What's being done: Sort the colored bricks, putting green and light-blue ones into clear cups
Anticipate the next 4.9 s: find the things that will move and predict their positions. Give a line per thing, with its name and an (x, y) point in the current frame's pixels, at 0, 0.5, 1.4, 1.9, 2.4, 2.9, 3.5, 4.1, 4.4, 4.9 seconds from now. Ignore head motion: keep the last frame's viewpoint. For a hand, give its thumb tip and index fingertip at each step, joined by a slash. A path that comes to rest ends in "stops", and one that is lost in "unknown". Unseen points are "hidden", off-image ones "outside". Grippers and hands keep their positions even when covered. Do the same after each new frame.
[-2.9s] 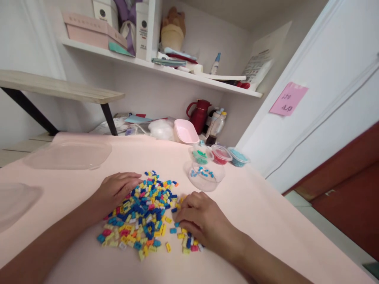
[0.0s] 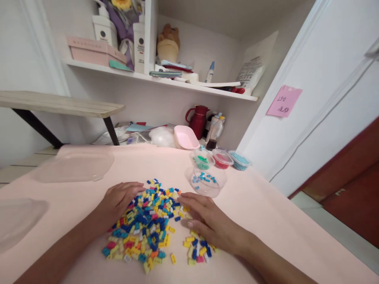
left hand: (136, 191)/(145, 191) (99, 170)/(126, 172) (90, 249)/(97, 217) unknown
right hand: (187, 224)/(178, 199) (188, 218)/(176, 203) (188, 206)/(175, 205) (222, 242)/(205, 206) (261, 269)/(245, 235) stops

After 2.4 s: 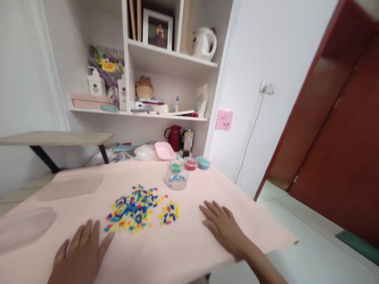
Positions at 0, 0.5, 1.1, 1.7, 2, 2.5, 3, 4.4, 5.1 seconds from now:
right hand: (206, 222)/(200, 209) (207, 222)/(202, 209) (208, 222)/(203, 209) (208, 223)/(203, 210) (208, 222)/(203, 210) (208, 222)/(203, 209) (207, 222)/(203, 209) (207, 223)/(202, 211) (171, 200)/(166, 202)

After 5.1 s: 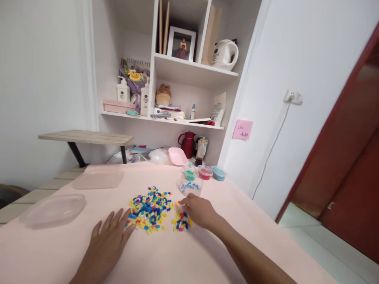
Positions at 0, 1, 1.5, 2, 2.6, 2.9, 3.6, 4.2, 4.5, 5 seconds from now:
light-blue brick: hidden (168, 207) (174, 196) hidden hidden hidden hidden hidden hidden hidden
right hand: (185, 208)/(180, 209) (172, 207)/(166, 208) (176, 198)/(176, 198) (200, 179)/(199, 177) (167, 208)/(162, 208) (166, 212)/(164, 212) (202, 176)/(201, 178) (184, 188)/(182, 188) (164, 222)/(160, 219) (173, 213)/(166, 216)

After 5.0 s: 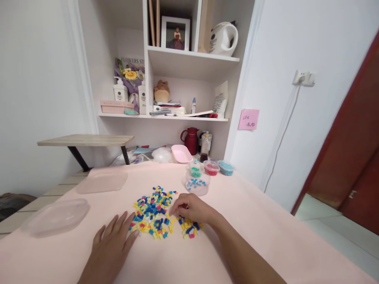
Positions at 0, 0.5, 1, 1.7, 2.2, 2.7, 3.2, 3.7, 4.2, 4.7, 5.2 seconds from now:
light-blue brick: hidden hidden hidden hidden hidden (171, 228) (170, 229) (204, 169) (199, 171) hidden hidden
right hand: (179, 213)/(172, 216) (173, 217)/(167, 220) (167, 224)/(162, 223) (203, 174)/(200, 173) (167, 221)/(168, 223) (179, 229)/(174, 226) (173, 235)/(171, 230) (207, 170)/(207, 171) (203, 174)/(198, 173) (174, 223)/(166, 233) (180, 215)/(167, 221)

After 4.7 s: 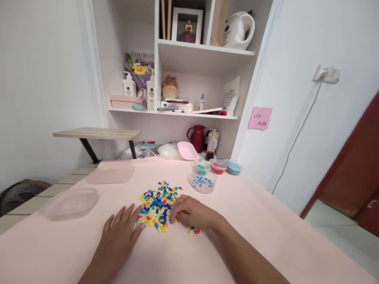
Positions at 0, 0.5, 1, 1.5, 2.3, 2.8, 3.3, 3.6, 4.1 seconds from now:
light-blue brick: hidden (174, 220) (174, 221) (173, 208) hidden hidden hidden hidden hidden
right hand: (179, 217)/(171, 226) (185, 210)/(172, 215) (180, 221)/(169, 222) (180, 209)/(176, 211) (213, 168)/(209, 167) (169, 220)/(157, 224) (178, 212)/(162, 212) (178, 213)/(168, 220) (179, 215)/(172, 220)

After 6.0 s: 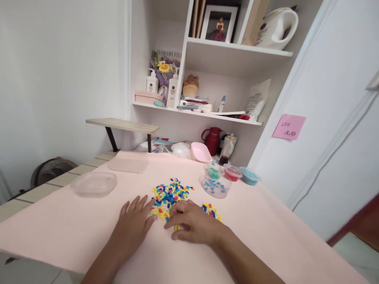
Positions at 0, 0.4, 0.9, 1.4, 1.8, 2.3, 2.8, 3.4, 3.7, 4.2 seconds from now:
light-blue brick: hidden (167, 219) (167, 219) (183, 214) (196, 186) hidden hidden hidden hidden hidden
light-blue brick: hidden hidden hidden hidden hidden hidden hidden hidden (192, 195) (205, 176)
right hand: (171, 242)/(166, 231) (186, 218)/(174, 214) (196, 201)/(185, 201) (188, 214)/(178, 213) (198, 190)/(195, 186) (222, 175)/(219, 169) (194, 201)/(183, 202) (196, 200)/(188, 199) (197, 201)/(192, 196) (208, 180)/(204, 177)

